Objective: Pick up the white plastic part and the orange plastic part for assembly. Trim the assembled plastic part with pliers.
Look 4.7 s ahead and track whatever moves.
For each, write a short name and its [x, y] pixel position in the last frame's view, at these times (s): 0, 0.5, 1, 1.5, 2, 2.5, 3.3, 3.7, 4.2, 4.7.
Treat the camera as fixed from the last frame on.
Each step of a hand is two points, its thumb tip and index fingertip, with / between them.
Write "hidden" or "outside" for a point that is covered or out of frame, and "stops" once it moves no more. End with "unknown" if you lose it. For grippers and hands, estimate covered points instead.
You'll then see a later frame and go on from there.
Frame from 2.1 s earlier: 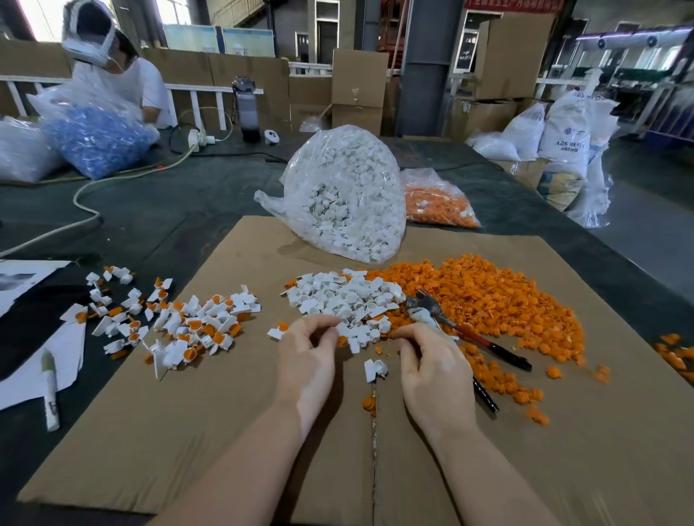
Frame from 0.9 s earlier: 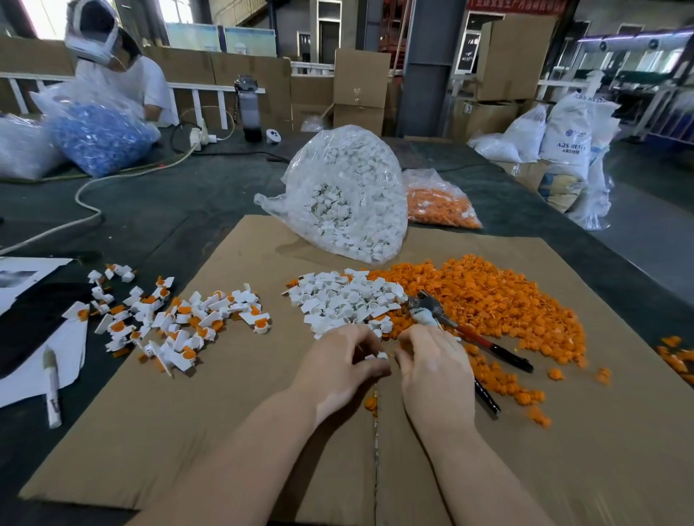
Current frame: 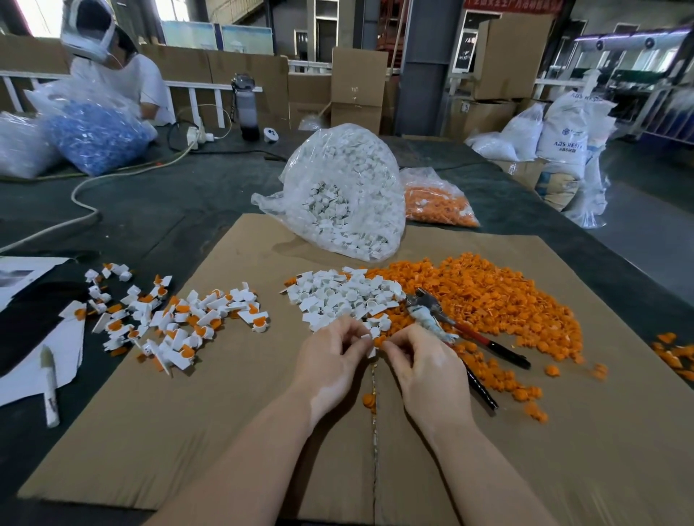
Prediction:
pliers with red and black handles: [446, 323] [446, 323] [446, 323] [446, 323] [434, 312] [444, 323] [392, 348] [388, 348] [441, 321] [446, 322]
white plastic part: [370, 345] [371, 349] [367, 345] [367, 336] [364, 333] [360, 328] [350, 313] [350, 315] [363, 331] [370, 332]
orange plastic part: [378, 343] [376, 344] [374, 344] [376, 344] [375, 342] [370, 335] hidden hidden [365, 338] [323, 333]
left hand: [371, 333]/[373, 338] [371, 337]/[373, 342] [364, 331]/[371, 333] [372, 336]/[374, 335] [368, 332]/[368, 330] [365, 328]/[367, 326] [349, 310]/[350, 312] [349, 312]/[348, 316] [359, 324]/[368, 323] [361, 324]/[371, 321]
right hand: [382, 339]/[388, 345] [376, 351]/[387, 358] [374, 347]/[368, 325] [374, 347]/[371, 332] [418, 322]/[432, 303] [438, 338]/[468, 325] [392, 363]/[389, 368] [381, 360]/[400, 361] [421, 327]/[454, 316] [388, 344]/[384, 327]

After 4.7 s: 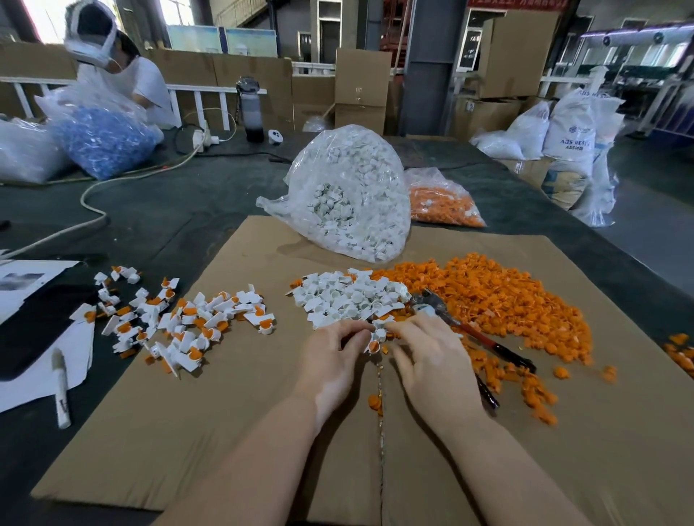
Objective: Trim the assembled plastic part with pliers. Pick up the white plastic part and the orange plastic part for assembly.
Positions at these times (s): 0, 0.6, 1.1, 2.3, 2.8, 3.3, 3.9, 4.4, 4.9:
pliers with red and black handles: [451, 324] [451, 324] [451, 324] [451, 324] [445, 317] [449, 330] [486, 329] [489, 335] [489, 335]
white plastic part: [376, 334] hidden hidden [263, 324] stops
orange plastic part: [329, 336] [285, 330] hidden [270, 324] stops
left hand: [367, 326]/[376, 323] [275, 309]/[277, 305] [303, 308]/[309, 300] [398, 358]/[391, 345] [401, 362]/[394, 346] [392, 353]/[386, 344] [384, 349]/[381, 337] [380, 343]/[380, 335] [375, 337]/[375, 329]
right hand: [394, 346]/[390, 329] [418, 359]/[405, 342] [428, 364]/[415, 352] [432, 369]/[418, 351] [436, 353]/[423, 340] [452, 328]/[455, 325] [486, 336]/[492, 343] [433, 345]/[437, 338] [426, 341]/[426, 344]

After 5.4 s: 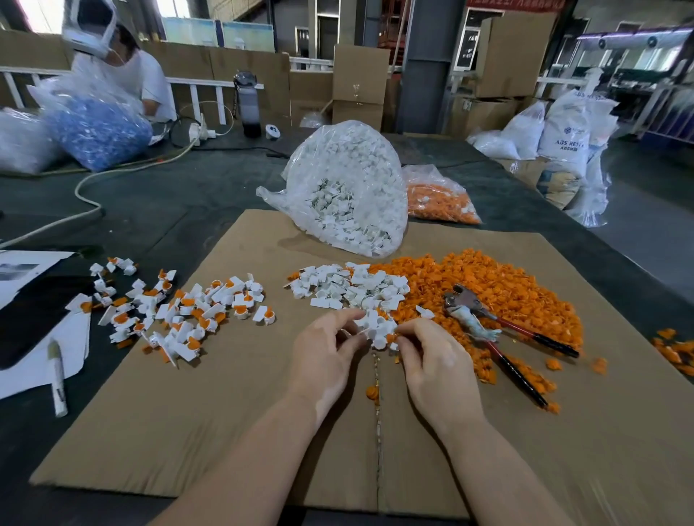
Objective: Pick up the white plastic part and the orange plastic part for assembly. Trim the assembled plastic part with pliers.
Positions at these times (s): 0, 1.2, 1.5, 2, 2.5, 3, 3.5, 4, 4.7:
white plastic part: [359, 323] [365, 340] [369, 334] [372, 336] [373, 335] [375, 341] [376, 334] [374, 336] [370, 332]
orange plastic part: [394, 346] [395, 341] [394, 339] [386, 340] [384, 339] [383, 345] [379, 341] stops
left hand: [365, 327]/[368, 313] [369, 338]/[374, 347] [370, 330]/[376, 336] [378, 338]/[380, 335] [376, 336]/[374, 340] [379, 345]/[376, 348] [371, 334]/[374, 334] stops
right hand: [400, 340]/[395, 338] [402, 339]/[398, 339] [400, 337]/[395, 335] [395, 337]/[391, 343] [391, 339]/[394, 345] [385, 354]/[401, 364] [381, 347]/[382, 323] [383, 348]/[380, 332] [479, 325]/[497, 312]

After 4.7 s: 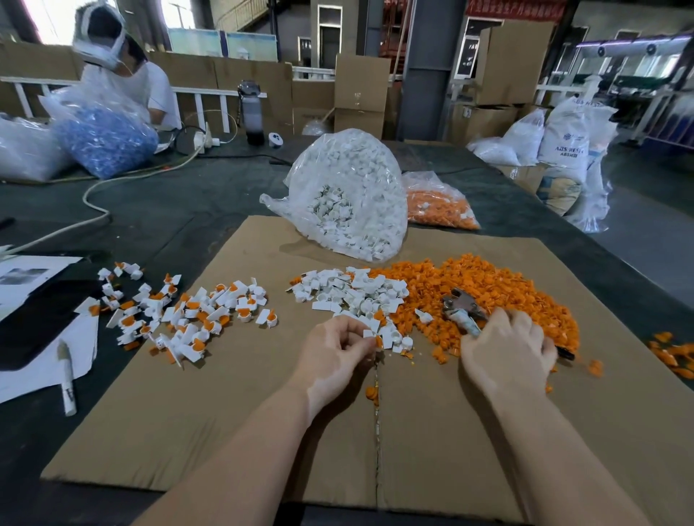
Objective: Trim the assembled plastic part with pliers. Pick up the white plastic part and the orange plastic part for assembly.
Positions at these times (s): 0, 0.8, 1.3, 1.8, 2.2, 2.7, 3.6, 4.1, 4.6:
pliers with red and black handles: [472, 323] [416, 327] [394, 343] [387, 344] [427, 339] [457, 337] stops
white plastic part: [370, 334] [360, 317] [352, 315] [348, 317] [355, 321] [376, 338] [375, 347] [374, 346] [307, 318]
orange plastic part: [377, 341] [367, 322] [365, 324] [364, 325] [362, 326] [376, 345] hidden hidden [312, 313]
left hand: [374, 338]/[372, 337] [368, 320]/[365, 321] [357, 318]/[359, 316] [353, 318]/[355, 318] [357, 320]/[361, 318] [368, 326]/[381, 323] [383, 352]/[388, 329] [384, 352]/[385, 329] [315, 315]/[318, 297]
right hand: [476, 327]/[494, 315] [413, 328]/[425, 355] [397, 348]/[412, 374] [372, 339]/[394, 365] [408, 340]/[440, 341] [390, 350]/[379, 333] [384, 356]/[388, 358] [391, 353]/[384, 355] [408, 346]/[400, 340]

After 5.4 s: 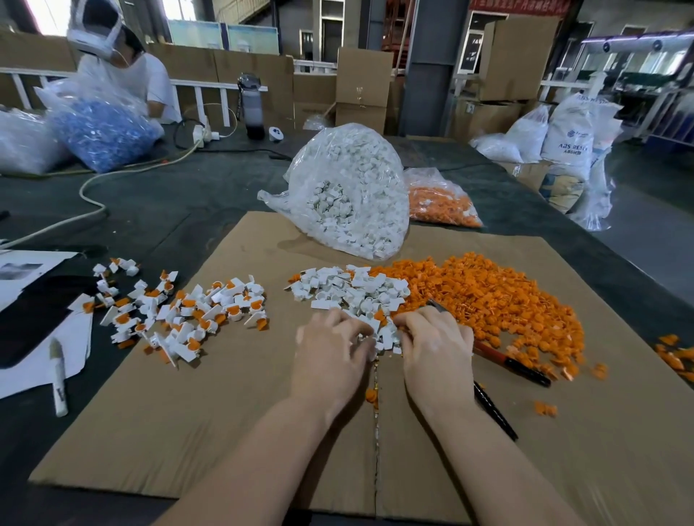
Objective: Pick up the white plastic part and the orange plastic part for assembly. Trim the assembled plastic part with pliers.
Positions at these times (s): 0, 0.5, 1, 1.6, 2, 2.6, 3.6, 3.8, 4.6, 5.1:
pliers with red and black handles: [477, 346] [477, 346] [477, 346] [477, 346] [477, 346] [477, 346] [477, 346] [477, 346] [453, 341] [421, 331]
white plastic part: hidden hidden [371, 341] [366, 332] [374, 338] [377, 344] [376, 340] [375, 341] [368, 334] [360, 321]
orange plastic part: [381, 317] [386, 328] [392, 340] [396, 337] [385, 349] [383, 350] [377, 345] [378, 347] [377, 340] [368, 325]
left hand: [374, 327]/[374, 320] [380, 343]/[380, 329] [380, 339]/[378, 333] [367, 332]/[381, 327] [373, 341]/[377, 336] [375, 350]/[376, 345] [366, 340]/[371, 336] [367, 341]/[375, 335] [376, 338]/[375, 331] [368, 321]/[365, 315]
right hand: [402, 332]/[396, 324] [384, 312]/[378, 309] [398, 340]/[393, 336] [402, 336]/[397, 340] [391, 340]/[392, 351] [382, 360]/[398, 373] [375, 351]/[381, 339] [378, 351]/[373, 327] [455, 352]/[472, 336] [411, 328]/[430, 352]

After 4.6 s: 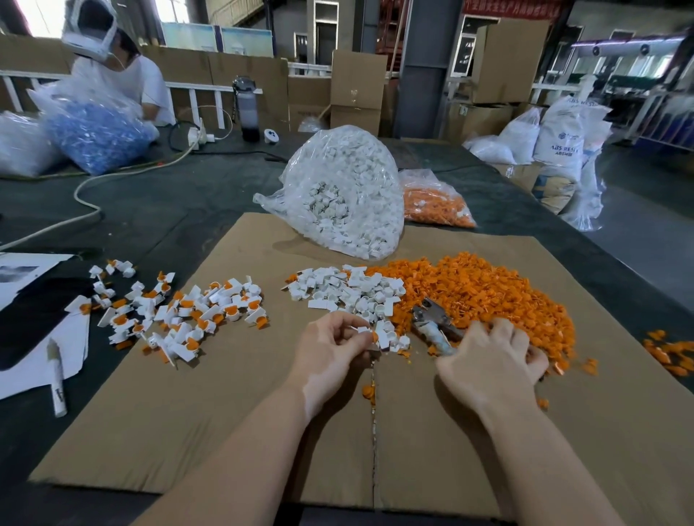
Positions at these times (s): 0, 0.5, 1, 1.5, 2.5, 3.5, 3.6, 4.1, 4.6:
pliers with red and black handles: [447, 336] [416, 325] [393, 338] [389, 337] [436, 330] [451, 337] stops
white plastic part: [364, 331] [357, 318] [354, 317] [350, 316] [354, 322] [373, 340] [373, 340] [370, 350] [370, 344]
orange plastic part: [373, 337] [365, 322] hidden hidden [359, 328] [372, 349] stops
left hand: [372, 335]/[371, 328] [365, 319]/[361, 313] [353, 316]/[352, 313] [350, 316]/[349, 313] [353, 320]/[359, 310] [381, 354]/[385, 324] [380, 353]/[384, 323] [385, 356]/[389, 328] [382, 351]/[384, 322]
right hand: [450, 348]/[467, 333] [406, 324]/[426, 348] [388, 348]/[411, 361] [376, 347]/[396, 366] [417, 332]/[450, 333] [392, 347]/[384, 336] [391, 350]/[382, 337] [382, 356]/[386, 358] [383, 350]/[380, 342]

